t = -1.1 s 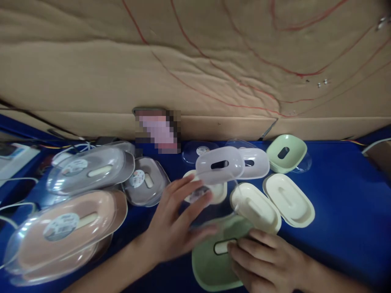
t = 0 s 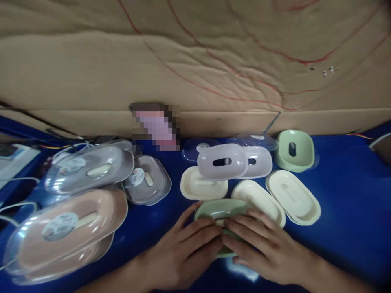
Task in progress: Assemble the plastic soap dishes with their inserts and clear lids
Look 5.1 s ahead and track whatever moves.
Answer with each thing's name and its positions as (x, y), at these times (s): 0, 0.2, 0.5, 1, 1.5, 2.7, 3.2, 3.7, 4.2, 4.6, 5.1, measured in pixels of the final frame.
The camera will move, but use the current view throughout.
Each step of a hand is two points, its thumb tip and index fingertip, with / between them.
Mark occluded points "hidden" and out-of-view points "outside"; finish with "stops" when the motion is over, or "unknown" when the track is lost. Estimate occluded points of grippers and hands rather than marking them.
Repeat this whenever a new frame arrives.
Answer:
green slotted soap dish insert: (224, 223) (224, 223) (271, 187) (282, 147) (283, 146) (284, 145) (284, 145) (284, 145) (284, 145) (284, 145) hidden
cream soap dish base: hidden hidden (230, 225) (230, 154) (218, 143) (213, 144) stops
pink slotted soap dish insert: (72, 226) (72, 226) (72, 226) (72, 226) (72, 226) (225, 252) (222, 242) (211, 236) (228, 136) (216, 140) (216, 140)
clear lid with round sticker: (67, 223) (67, 223) (67, 223) (67, 223) (67, 223) (225, 241) (239, 153) (247, 139) (247, 139) (247, 139) hidden
cream soap dish base: hidden hidden hidden hidden hidden hidden hidden hidden (204, 257) (204, 266) (270, 143)
left hand: (207, 246)/(224, 242) (214, 251)/(224, 240) (215, 245)/(224, 239) (210, 169)/(217, 159) (209, 159)/(217, 145) (217, 272)/(219, 254) (219, 266)/(225, 248) (196, 263)/(209, 243) (230, 153)/(233, 139) (191, 189)/(199, 171) (150, 206)/(163, 193)
right hand: (231, 255)/(223, 238) (241, 253)/(230, 242) (296, 207)/(283, 190) (291, 167)/(286, 152) (278, 179)/(280, 162) (243, 282)/(226, 245) (242, 180)/(240, 155) unknown

